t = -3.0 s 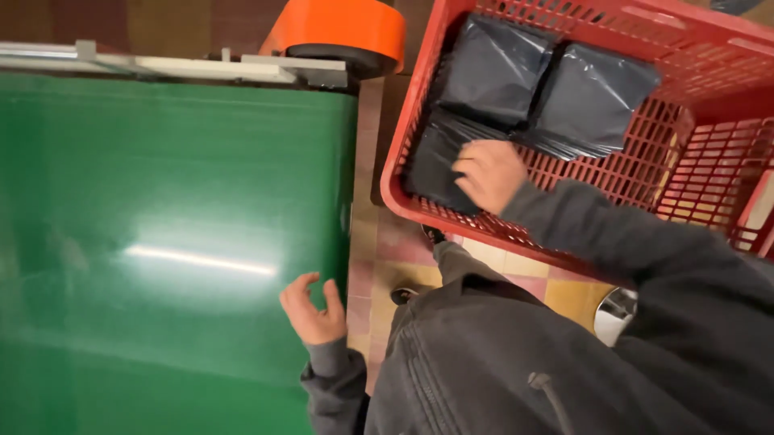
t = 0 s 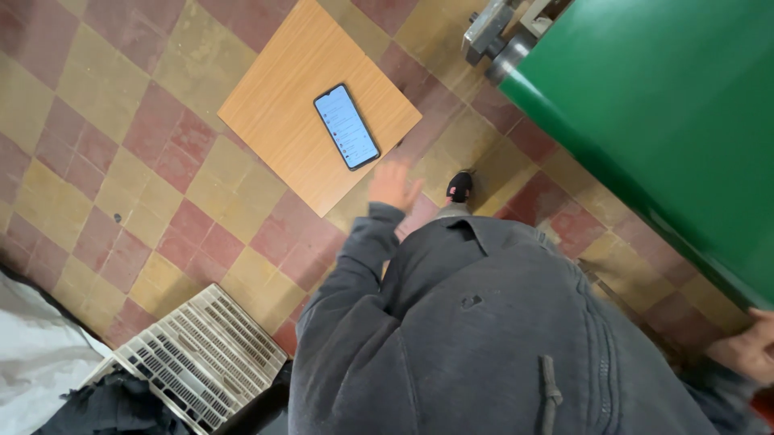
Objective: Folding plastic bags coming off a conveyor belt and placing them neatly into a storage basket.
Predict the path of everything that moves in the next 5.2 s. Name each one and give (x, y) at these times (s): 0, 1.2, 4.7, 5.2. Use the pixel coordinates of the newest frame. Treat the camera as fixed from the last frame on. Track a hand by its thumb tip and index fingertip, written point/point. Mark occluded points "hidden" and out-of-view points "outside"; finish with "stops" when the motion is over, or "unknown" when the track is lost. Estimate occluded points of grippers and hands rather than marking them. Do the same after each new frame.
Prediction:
left hand: (420, 181)/(406, 160) (535, 185)/(540, 185) (374, 193)/(359, 173) (652, 330)/(712, 282)
right hand: (772, 321)/(751, 312) (747, 347)/(717, 331) unknown

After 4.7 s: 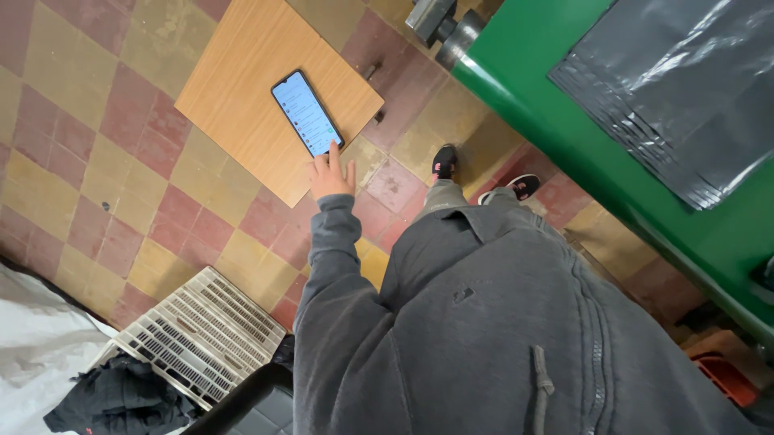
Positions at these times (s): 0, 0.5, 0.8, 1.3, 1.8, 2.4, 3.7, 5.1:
dark gray plastic bag: (683, 91) (683, 91) (683, 91) (683, 91) (683, 91) (683, 91) (683, 91) outside
left hand: (357, 160)/(339, 141) (648, 268)/(708, 209) (698, 242)/(745, 241) outside outside outside (697, 61)/outside (481, 40)/(501, 16)

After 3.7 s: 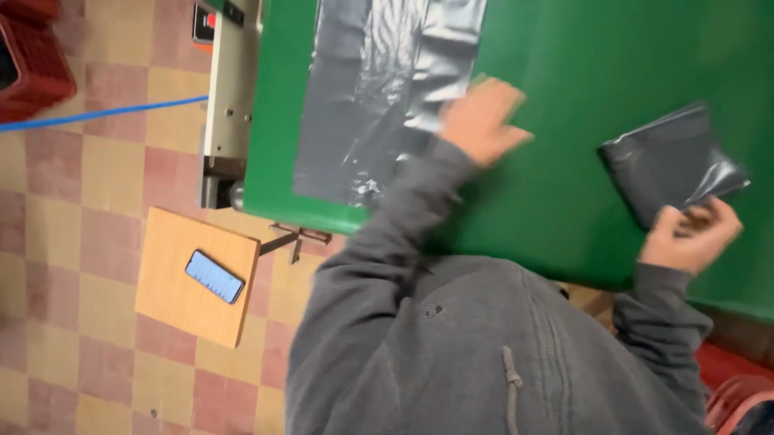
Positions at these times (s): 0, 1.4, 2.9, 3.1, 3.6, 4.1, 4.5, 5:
dark gray plastic bag: (671, 163) (661, 128) (661, 128) (661, 128) (661, 128) (661, 128) (661, 128) (704, 158)
dark gray plastic bag: (381, 91) (413, 86) (416, 41) (419, 28) (399, 39) (406, 81) (431, 108) (648, 174)
left hand: (519, 132)/(511, 90) (369, 169)/(371, 152) outside outside (331, 73)/(315, 29) (378, 103)/(378, 113) (418, 85)/(399, 73) (627, 138)/(602, 129)
right hand: (668, 208)/(701, 195) (427, 193)/(443, 165) outside outside (458, 72)/(448, 59) (387, 142)/(382, 130) (441, 130)/(447, 126) (642, 198)/(703, 194)

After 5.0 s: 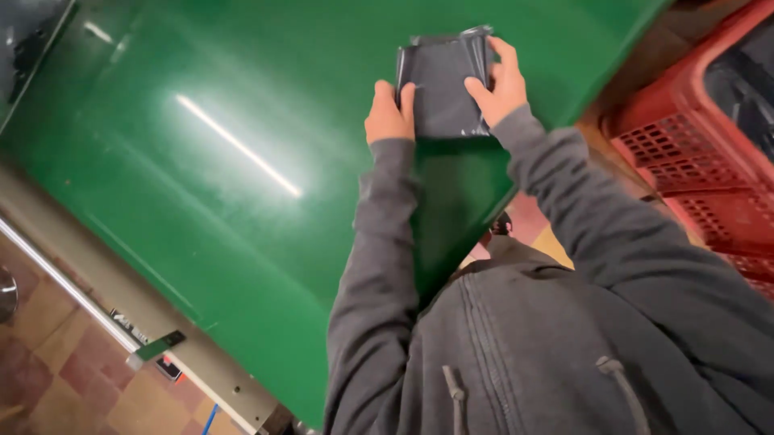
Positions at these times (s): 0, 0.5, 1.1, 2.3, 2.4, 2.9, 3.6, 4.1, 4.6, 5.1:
dark gray plastic bag: (453, 36) (450, 84) (547, 100) hidden hidden hidden hidden hidden hidden hidden
dark gray plastic bag: (444, 88) (449, 89) (548, 98) hidden hidden hidden hidden hidden hidden hidden
dark gray plastic bag: hidden hidden hidden (237, 56) (237, 56) (237, 56) (332, 62) (289, 48) (297, 61) (299, 61)
dark gray plastic bag: hidden hidden hidden (92, 179) (92, 179) (207, 218) (180, 220) stops
left hand: (407, 90)/(392, 103) (423, 74)/(398, 87) (546, 119)/(515, 104) (393, 260)/(390, 259) (381, 268)/(377, 267) (327, 225)/(289, 225) (397, 132)/(400, 123) (230, 80)/(231, 81) (221, 85)/(216, 89) (220, 94)/(269, 63)
right hand: (471, 89)/(488, 44) (477, 84)/(497, 45) (556, 93)/(558, 40) (501, 170)/(497, 152) (475, 154)/(474, 145) (460, 92)/(465, 109) (476, 127)/(465, 97) outside outside outside

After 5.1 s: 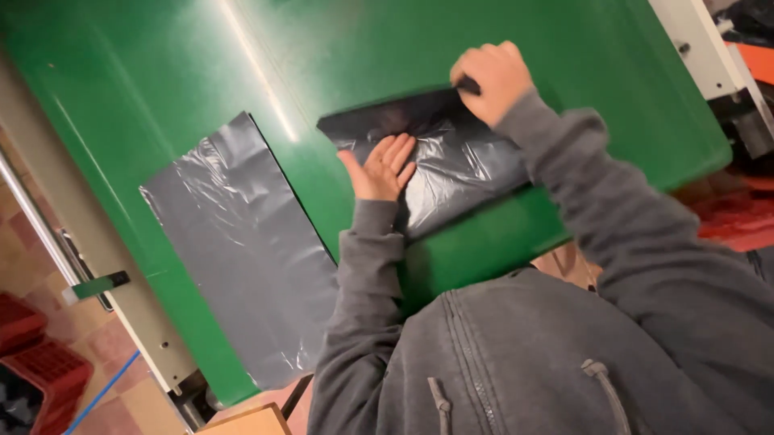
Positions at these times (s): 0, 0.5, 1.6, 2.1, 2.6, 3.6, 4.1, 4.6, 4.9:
dark gray plastic bag: (435, 157) (457, 172) (503, 192) (511, 138) stops
dark gray plastic bag: (242, 248) (242, 248) (242, 248) (314, 265) (315, 310) (280, 226) (288, 248) (282, 257) (310, 257)
left hand: (338, 153)/(396, 134) (415, 218)/(380, 198) (458, 203)/(440, 204) (290, 384)/(298, 386) (297, 418)/(304, 416) (214, 243)/(190, 240) (185, 275)/(224, 249) (271, 314)/(261, 305) (303, 303)/(308, 302)
right hand: (465, 91)/(460, 86) (533, 171)/(520, 166) (528, 217)/(531, 215) (460, 323)/(458, 310) (429, 343)/(438, 339) (275, 163)/(266, 139) (305, 235)/(289, 240) (306, 274)/(284, 266) (307, 316)/(304, 313)

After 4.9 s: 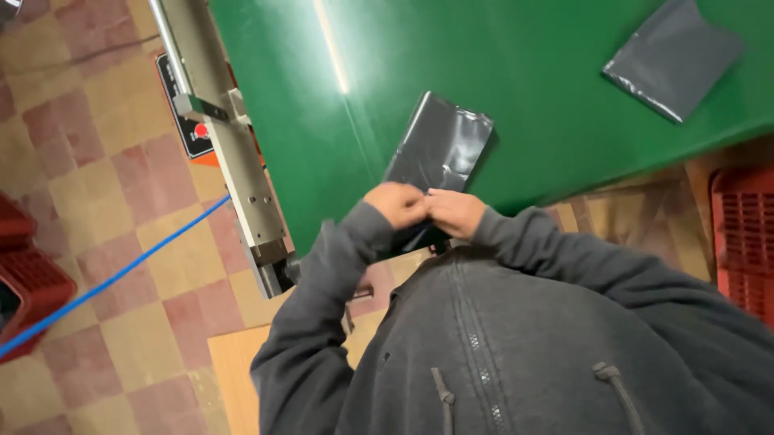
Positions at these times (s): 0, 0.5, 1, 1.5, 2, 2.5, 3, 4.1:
dark gray plastic bag: (672, 60) (672, 60) (672, 60) (670, 104) (676, 126) outside (764, 267) (711, 228)
dark gray plastic bag: (438, 157) (453, 157) (673, 126) (700, 107) (702, 129) outside outside (759, 238)
left hand: (420, 204)/(418, 208) (425, 153)/(404, 153) (625, 111)/(611, 102) (663, 82)/(639, 82) (711, 122)/(710, 106) outside (760, 294)/(739, 284) (724, 307)/(718, 274)
right hand: (431, 215)/(425, 212) (474, 171)/(472, 167) (667, 145)/(688, 135) (711, 128)/(733, 124) (721, 129)/outside outside outside (747, 236)/(751, 214)

